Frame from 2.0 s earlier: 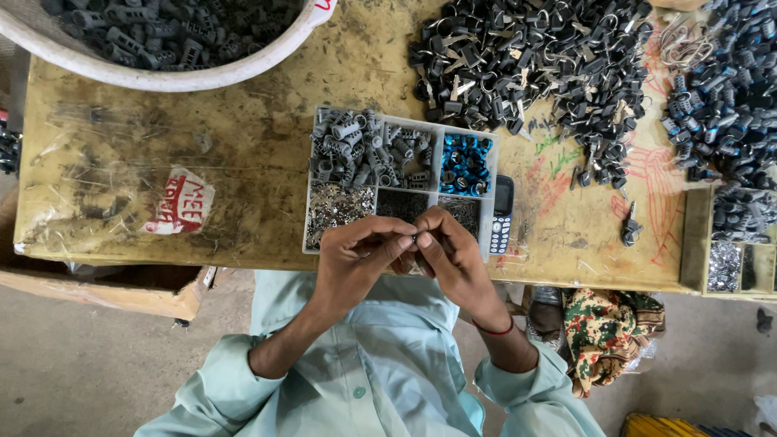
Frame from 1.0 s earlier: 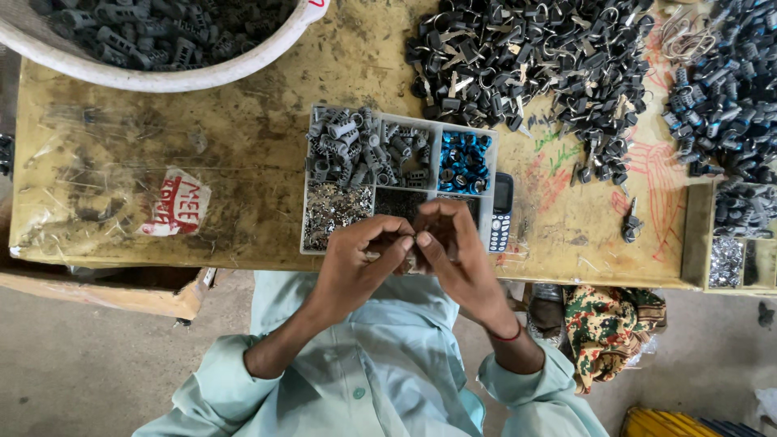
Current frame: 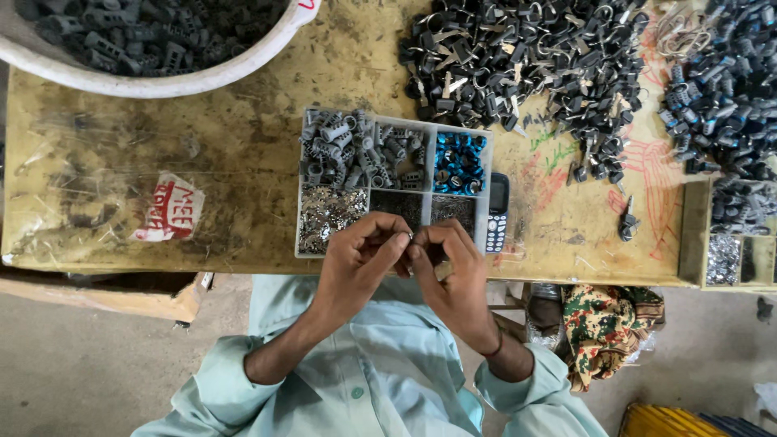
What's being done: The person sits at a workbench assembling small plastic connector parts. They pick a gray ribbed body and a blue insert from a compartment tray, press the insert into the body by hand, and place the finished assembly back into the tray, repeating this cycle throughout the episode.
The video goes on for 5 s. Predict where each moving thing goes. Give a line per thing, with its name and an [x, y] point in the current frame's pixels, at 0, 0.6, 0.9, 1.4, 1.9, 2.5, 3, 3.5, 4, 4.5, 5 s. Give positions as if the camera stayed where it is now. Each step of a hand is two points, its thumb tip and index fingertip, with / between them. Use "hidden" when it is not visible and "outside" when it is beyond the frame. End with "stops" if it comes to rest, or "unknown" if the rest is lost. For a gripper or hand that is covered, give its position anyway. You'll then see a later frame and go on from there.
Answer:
gray ribbed lock cylinder: hidden hidden hidden hidden [418, 244] [412, 251] [408, 262] [409, 244] [409, 259] stops
shiny blue cap: hidden hidden hidden hidden hidden hidden hidden hidden hidden [442, 236] [412, 253]
tiny metal shutter with spring: [410, 240] [417, 252] [409, 261] [402, 242] [408, 248] [403, 249] hidden hidden hidden hidden hidden
left hand: [401, 238]/[408, 237] [407, 256]/[410, 251] [406, 265]/[405, 259] [395, 241]/[400, 244] [403, 251]/[403, 253] [401, 253]/[394, 256] [396, 264]/[384, 267] [404, 269]/[396, 246] [403, 267]/[404, 256] [398, 267]/[409, 254] [391, 283]/[399, 269]
right hand: [415, 248]/[421, 245] [426, 259]/[431, 254] [419, 261]/[422, 255] [424, 148]/[434, 136] [427, 249]/[422, 229] [435, 250]/[412, 233] [430, 255]/[409, 243] [414, 256]/[406, 228] [458, 166]/[464, 160] [456, 231]/[449, 224] [429, 247]/[419, 242]

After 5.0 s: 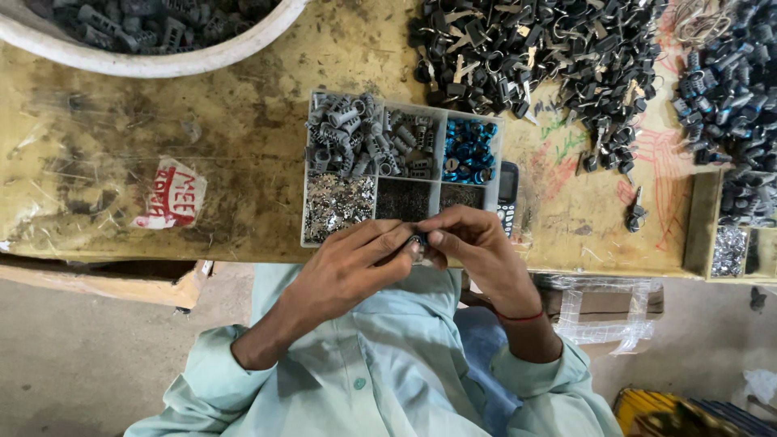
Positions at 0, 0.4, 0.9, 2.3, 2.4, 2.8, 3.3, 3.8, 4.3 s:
gray ribbed lock cylinder: [414, 242] [411, 236] [408, 229] [400, 245] [398, 251] hidden hidden hidden hidden
left hand: [395, 271]/[403, 257] [389, 276]/[406, 256] [409, 238]/[410, 215] [405, 256]/[407, 233] [403, 263]/[405, 242] [396, 247]/[393, 227] [376, 222]/[371, 220] [359, 217]/[348, 212] [376, 221]/[377, 210]
right hand: [433, 235]/[423, 230] [423, 244]/[422, 234] [519, 154]/[510, 155] [429, 245]/[447, 231] [430, 250]/[447, 237] [398, 280]/[432, 227] [474, 172]/[485, 148] [412, 214]/[421, 206] [404, 217]/[412, 206]

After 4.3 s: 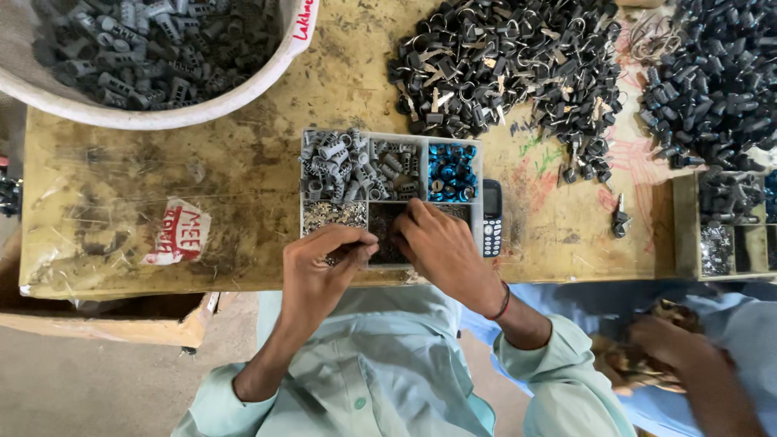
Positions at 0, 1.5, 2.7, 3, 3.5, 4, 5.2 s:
tiny metal shutter with spring: hidden [407, 238] [402, 238] [399, 242] [402, 242] [397, 242] [396, 266]
left hand: [370, 248]/[369, 238] [396, 246]/[398, 232] [392, 242]/[395, 228] [391, 245]/[394, 234] [396, 249]/[397, 238] [393, 247]/[395, 237] [391, 267]/[394, 263]
right hand: [397, 242]/[403, 231] [419, 232]/[406, 243] [408, 237]/[413, 229] [418, 238]/[417, 225] [407, 243]/[413, 224] [455, 242]/[464, 235] [418, 276]/[406, 266]

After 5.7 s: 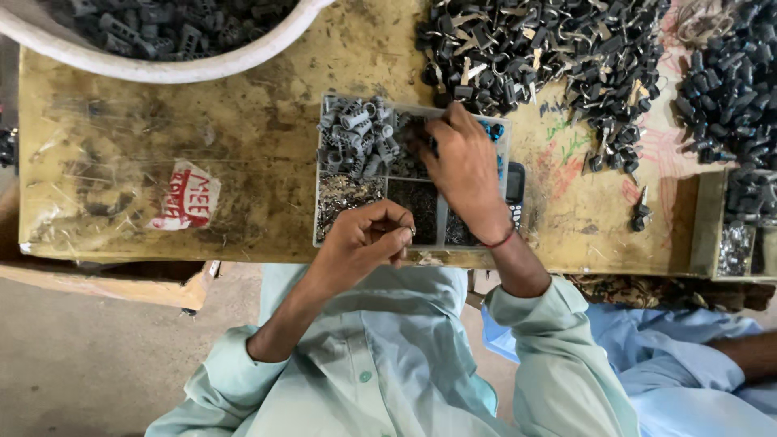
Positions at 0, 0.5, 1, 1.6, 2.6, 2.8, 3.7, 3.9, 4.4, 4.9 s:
gray ribbed lock cylinder: hidden [428, 241] [430, 244] [423, 253] [416, 238] [417, 243] [416, 229] stops
tiny metal shutter with spring: [412, 229] [416, 239] [418, 248] hidden hidden hidden hidden hidden hidden hidden
left hand: [406, 232]/[408, 233] [410, 245]/[408, 245] [412, 249]/[408, 251] [411, 256]/[403, 260] [409, 247]/[411, 233] [411, 246]/[413, 238] [408, 235]/[412, 231] [411, 235]/[412, 231] [415, 243]/[414, 232] [404, 243]/[414, 233]
right hand: [418, 142]/[426, 129] [442, 244]/[426, 227] [426, 243]/[430, 224] [440, 252]/[421, 233] [474, 154]/[481, 138] [480, 143]/[488, 135] [466, 157]/[470, 145] [474, 149]/[477, 140] [470, 155]/[472, 149] [469, 201]/[458, 186]

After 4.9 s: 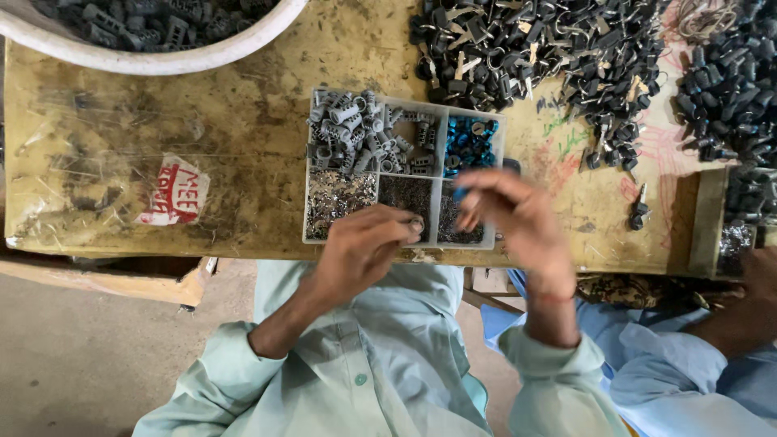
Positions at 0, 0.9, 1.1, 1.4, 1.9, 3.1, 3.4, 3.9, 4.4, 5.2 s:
gray ribbed lock cylinder: [415, 226] [412, 226] [411, 226] [410, 226] [408, 228] hidden hidden [531, 189] stops
shiny blue cap: [459, 193] [415, 244] [428, 248] [421, 225] [420, 228] [420, 266] [431, 285] [531, 203] stops
black-headed key set: hidden hidden hidden hidden [620, 120] hidden hidden [536, 218] stops
left hand: [402, 241]/[412, 231] [418, 253]/[425, 226] [421, 260]/[424, 239] [417, 234]/[422, 213] [419, 235]/[421, 217] [410, 276]/[422, 257] [425, 296]/[433, 275] [345, 219]/[343, 208] [333, 210]/[323, 205] [361, 223]/[363, 213]
right hand: [469, 199]/[457, 184] [425, 243]/[427, 228] [426, 253]/[427, 231] [583, 121]/[577, 102] [592, 102]/[600, 96] [448, 272]/[440, 239] [446, 292]/[427, 256] [555, 217]/[557, 190] [406, 223]/[393, 196] [392, 232]/[400, 216]

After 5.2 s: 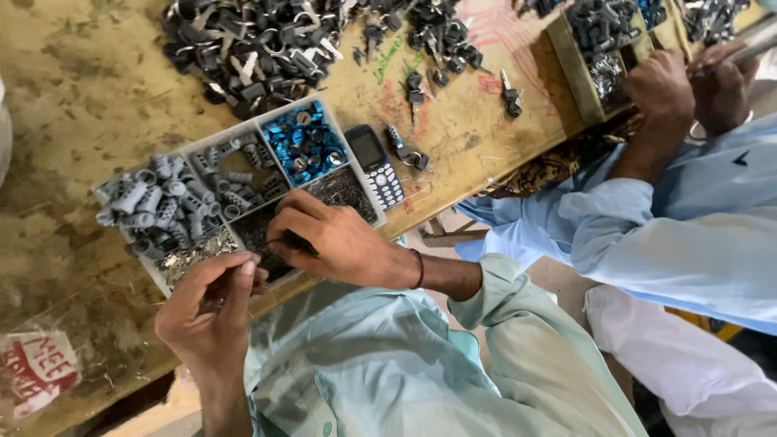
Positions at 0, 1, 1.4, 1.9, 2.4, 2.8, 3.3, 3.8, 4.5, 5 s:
tiny metal shutter with spring: [256, 260] [283, 233] [284, 237] [287, 232] [289, 242] [299, 243] [326, 277] [326, 281] [317, 297] [323, 312]
left hand: [246, 262]/[242, 253] [276, 243]/[273, 226] [274, 240]/[268, 228] [284, 239]/[286, 230] [288, 249]/[285, 241] [295, 245]/[296, 237] [313, 287]/[317, 278] [313, 290]/[316, 279] [315, 303]/[315, 297] [317, 319]/[321, 310]
right hand: [281, 253]/[277, 235] [289, 227]/[284, 239] [289, 233]/[293, 222] [317, 200]/[318, 190] [351, 189]/[352, 181] [312, 241]/[313, 230] [340, 276]/[339, 275] [338, 281]/[338, 276] [332, 304]/[323, 295] [337, 310]/[326, 303]

